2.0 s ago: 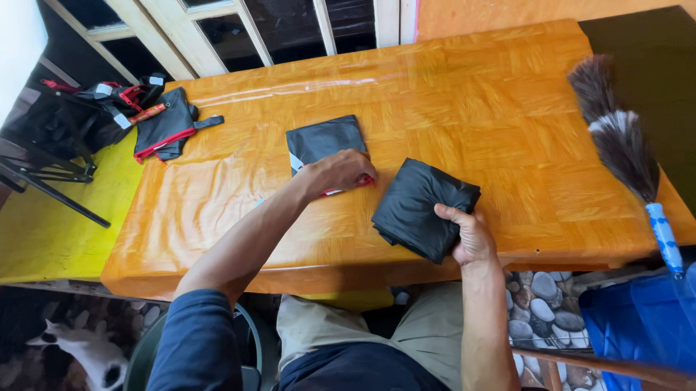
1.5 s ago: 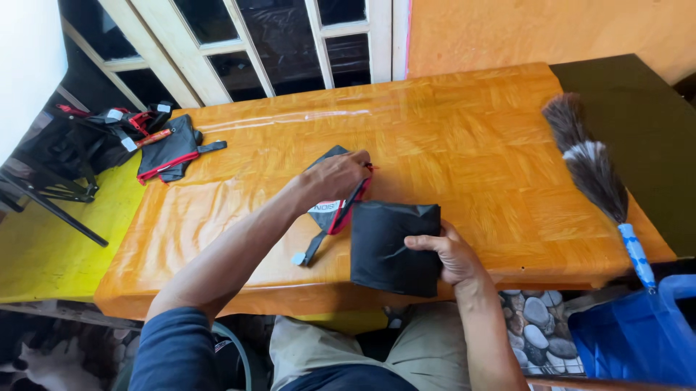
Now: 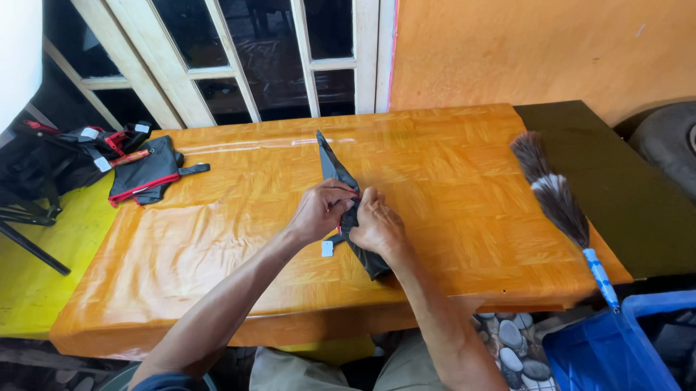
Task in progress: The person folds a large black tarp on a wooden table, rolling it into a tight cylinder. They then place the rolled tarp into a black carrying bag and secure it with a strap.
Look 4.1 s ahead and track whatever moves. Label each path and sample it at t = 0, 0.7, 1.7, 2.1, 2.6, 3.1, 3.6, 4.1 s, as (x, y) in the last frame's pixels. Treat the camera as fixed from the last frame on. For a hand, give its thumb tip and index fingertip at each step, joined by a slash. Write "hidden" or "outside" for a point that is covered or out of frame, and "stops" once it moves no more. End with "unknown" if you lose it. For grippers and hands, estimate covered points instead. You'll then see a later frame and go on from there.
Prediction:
folded black tarp: (368, 250) (362, 255) (376, 246) (363, 262) (372, 277) (357, 265) (364, 269) hidden
black bag with red zipper: (338, 177) (328, 184) (347, 178) (365, 191) (369, 232) (367, 225) (372, 226) (381, 224)
left hand: (351, 204)/(356, 198) (341, 206)/(344, 204) (348, 213)/(322, 205) (357, 248)/(343, 231) (361, 283)/(350, 249) (352, 245)/(339, 215) (341, 262)/(353, 246) (353, 263)/(366, 248)
right hand: (356, 231)/(365, 205) (350, 230)/(361, 205) (369, 231)/(389, 205) (377, 260)/(385, 220) (388, 271)/(394, 257) (387, 254)/(391, 225) (383, 269)/(386, 255) (348, 225)/(368, 196)

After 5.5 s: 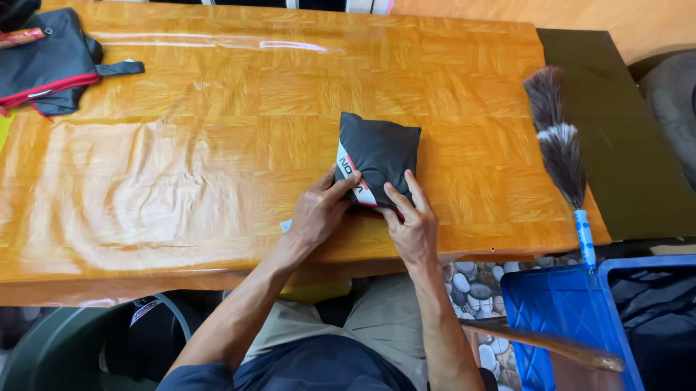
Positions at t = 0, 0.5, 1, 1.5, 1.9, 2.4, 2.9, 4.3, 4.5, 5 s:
black bag with red zipper: (377, 162) (386, 153) (386, 146) (383, 157) (384, 162) (385, 160) (383, 161) stops
left hand: (350, 200)/(361, 175) (368, 168)/(368, 141) (382, 143)/(384, 112) (373, 145)/(375, 124) (357, 173)/(364, 165) (356, 199)/(367, 192) (359, 201)/(362, 200) (347, 194)/(361, 182) (355, 191)/(356, 166) (382, 148)/(385, 126)
right hand: (379, 208)/(385, 185) (371, 177)/(393, 141) (386, 141)/(392, 120) (382, 157)/(389, 131) (357, 217)/(359, 190) (370, 206)/(369, 193) (371, 206)/(371, 193) (377, 201)/(409, 158) (375, 227)/(411, 164) (374, 141)/(394, 132)

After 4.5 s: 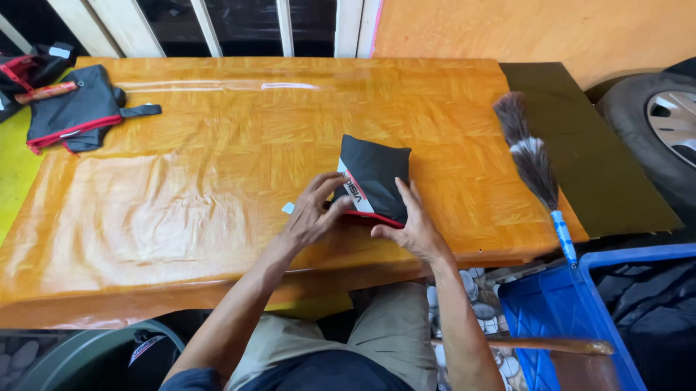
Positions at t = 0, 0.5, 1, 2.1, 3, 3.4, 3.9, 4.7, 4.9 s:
black bag with red zipper: (372, 180) (371, 183) (374, 190) (337, 223) (331, 228) (324, 227) (316, 221) (317, 210) (333, 193)
left hand: (349, 200)/(349, 180) (372, 166)/(374, 149) (377, 179)/(348, 157) (337, 179)/(336, 177) (323, 187)/(326, 187) (313, 181)/(315, 181) (292, 173)/(295, 173) (278, 158)/(278, 159) (318, 143)/(306, 133)
right hand: (369, 232)/(397, 176) (364, 160)/(382, 153) (412, 182)/(420, 178) (330, 179)/(325, 159) (320, 174)/(321, 173) (320, 181)/(323, 189) (334, 205)/(332, 215) (371, 213)/(370, 215) (340, 154)/(335, 140)

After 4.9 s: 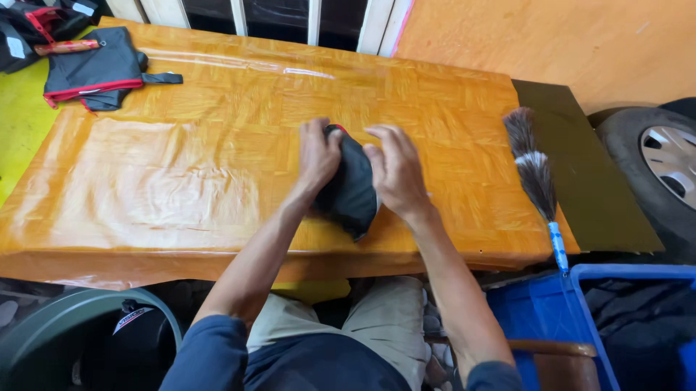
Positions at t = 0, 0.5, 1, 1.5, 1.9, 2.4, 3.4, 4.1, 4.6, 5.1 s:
black bag with red zipper: (347, 182) (350, 188) (351, 192) (362, 187) (359, 220) (364, 211) (378, 213) (378, 202) (333, 216) (331, 212)
left hand: (339, 132)/(328, 121) (354, 175)/(355, 145) (361, 178)/(356, 156) (346, 140)/(359, 146) (329, 156)/(312, 133) (388, 225)/(376, 173) (384, 202)/(380, 170) (349, 184)/(347, 150) (356, 188)/(337, 154) (262, 156)/(260, 142)
right hand: (368, 141)/(363, 129) (351, 158)/(357, 142) (353, 155)/(356, 150) (422, 171)/(389, 164) (367, 191)/(360, 182) (367, 201)/(374, 182) (384, 169)/(382, 155) (402, 161)/(379, 165) (342, 181)/(337, 169) (343, 175)/(346, 170)

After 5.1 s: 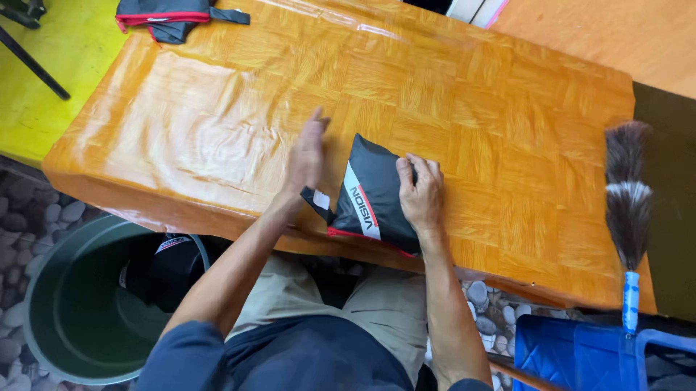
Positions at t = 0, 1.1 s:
black bag with red zipper: (378, 198) (259, 250)
left hand: (319, 125)/(319, 107) (239, 296)/(239, 254)
right hand: (400, 161)/(405, 155) (284, 253)/(300, 217)

